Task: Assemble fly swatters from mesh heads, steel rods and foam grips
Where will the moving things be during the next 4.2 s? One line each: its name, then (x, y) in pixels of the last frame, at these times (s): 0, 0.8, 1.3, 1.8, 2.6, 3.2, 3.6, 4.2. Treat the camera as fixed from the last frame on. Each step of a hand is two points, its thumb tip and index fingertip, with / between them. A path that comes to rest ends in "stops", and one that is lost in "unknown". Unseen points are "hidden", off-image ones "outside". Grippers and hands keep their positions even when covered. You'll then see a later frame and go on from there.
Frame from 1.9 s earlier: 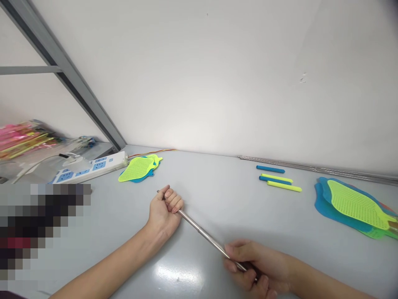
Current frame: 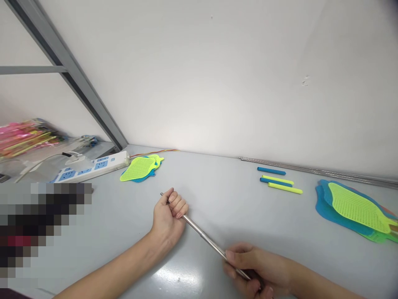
steel telescopic rod: (212, 243) (212, 244) (213, 244) (213, 238) (213, 237) (213, 235) (210, 233) (208, 232)
left hand: (174, 191)/(167, 204) (177, 191)/(169, 204) (178, 191)/(171, 203) (179, 185)/(171, 196) (180, 181)/(170, 193) (179, 181)/(169, 192) (169, 175)/(159, 185) (163, 173)/(153, 186)
right hand: (226, 250)/(233, 276) (226, 251)/(232, 277) (226, 250)/(231, 276) (228, 246)/(231, 271) (227, 244)/(232, 270) (228, 243)/(232, 268) stops

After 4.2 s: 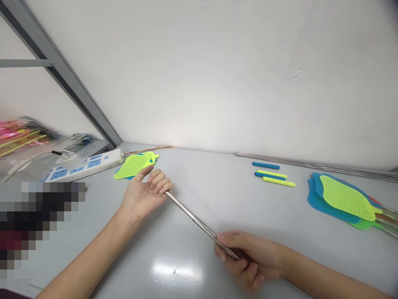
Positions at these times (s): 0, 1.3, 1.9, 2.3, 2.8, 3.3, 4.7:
steel telescopic rod: (203, 226) (204, 225) (204, 225) (207, 229) (210, 232) (211, 234) (211, 228)
left hand: (157, 170)/(147, 183) (161, 175)/(152, 187) (162, 176)/(152, 187) (162, 177)/(153, 190) (168, 184)/(159, 198) (170, 186)/(162, 202) (176, 181)/(167, 192)

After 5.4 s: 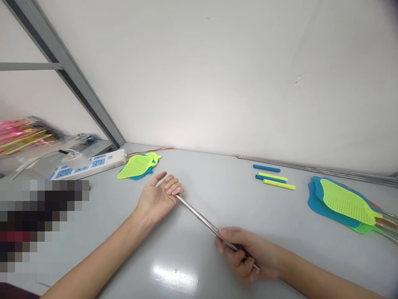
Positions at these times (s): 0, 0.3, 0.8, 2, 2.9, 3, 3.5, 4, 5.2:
steel telescopic rod: (211, 226) (210, 226) (208, 227) (212, 235) (214, 239) (214, 239) (215, 233) (214, 232) (217, 229)
left hand: (170, 176)/(162, 183) (166, 175)/(159, 182) (163, 176)/(158, 183) (164, 184)/(159, 195) (175, 192)/(169, 206) (175, 192)/(170, 205) (177, 187)/(172, 195) (169, 180)/(166, 185) (186, 198)/(172, 207)
right hand: (223, 232)/(224, 250) (223, 232)/(224, 250) (222, 234)/(224, 252) (220, 236)/(224, 255) (219, 238)/(222, 258) (219, 238)/(223, 258) (221, 232)/(220, 252) stops

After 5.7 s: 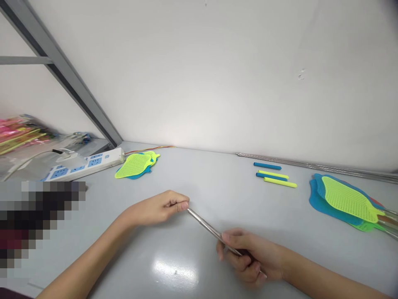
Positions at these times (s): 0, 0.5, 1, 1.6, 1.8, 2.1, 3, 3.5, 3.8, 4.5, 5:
steel telescopic rod: (223, 239) (228, 242) (230, 243) (229, 241) (228, 240) (226, 237) (221, 228) (219, 210) (221, 203) (224, 195) (226, 195)
left hand: (190, 205)/(173, 211) (198, 212)/(180, 218) (201, 216)/(184, 223) (201, 210)/(184, 216) (200, 208)/(187, 216) (200, 208)/(192, 218) (196, 197)/(195, 205) (187, 187)/(184, 195) (190, 189)/(189, 196) (167, 171)/(167, 175) (147, 166)/(141, 163)
right hand: (224, 233)/(223, 257) (225, 233)/(225, 258) (225, 234)/(225, 258) (223, 229)/(221, 250) (223, 229)/(222, 250) (224, 229)/(223, 250) (226, 226)/(222, 244) (230, 213)/(222, 228) (232, 206)/(225, 215) (238, 200)/(228, 204) (239, 199)/(229, 201)

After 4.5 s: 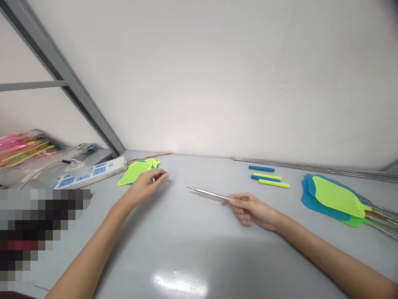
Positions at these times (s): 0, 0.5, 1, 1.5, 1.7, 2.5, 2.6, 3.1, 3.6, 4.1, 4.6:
steel telescopic rod: (220, 197) (221, 196) (221, 195) (221, 195) (220, 195) (221, 195) (221, 195) (221, 191) (224, 190) (227, 185) (224, 189)
yellow-green mesh swatter head: (135, 173) (136, 169) (137, 169) (136, 167) (135, 165) (141, 159) (147, 158) (169, 173) (178, 184) (175, 190) (173, 189)
left hand: (167, 176)/(167, 180) (149, 173)/(143, 170) (150, 174)/(144, 169) (144, 168)/(142, 168) (140, 166)/(138, 166) (146, 162)/(146, 160) (152, 164)/(152, 160) (175, 178)/(181, 174) (181, 193)/(190, 172) (187, 200)/(194, 190) (192, 193)/(192, 194)
right hand: (232, 200)/(224, 205) (233, 199)/(225, 202) (233, 199)/(225, 202) (233, 200)/(226, 203) (233, 199)/(226, 203) (233, 198)/(225, 203) (233, 198)/(226, 202) (233, 195)/(225, 198) (234, 192)/(227, 197) (237, 189)/(231, 187) (237, 189)/(233, 194)

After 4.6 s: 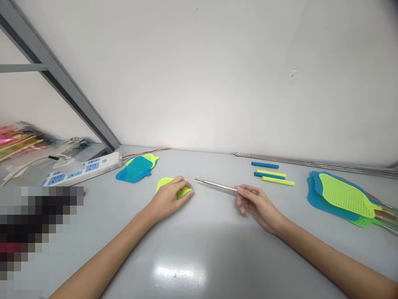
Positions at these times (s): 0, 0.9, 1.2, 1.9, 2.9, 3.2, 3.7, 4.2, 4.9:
steel telescopic rod: (227, 188) (223, 192) stops
left hand: (191, 192)/(192, 192) (189, 189)/(189, 189) (189, 189)/(192, 188) (191, 195)/(195, 195) (160, 170)/(164, 168) (161, 169)/(163, 168) (170, 172)/(171, 174) (168, 171)/(173, 177) (173, 176)/(178, 179)

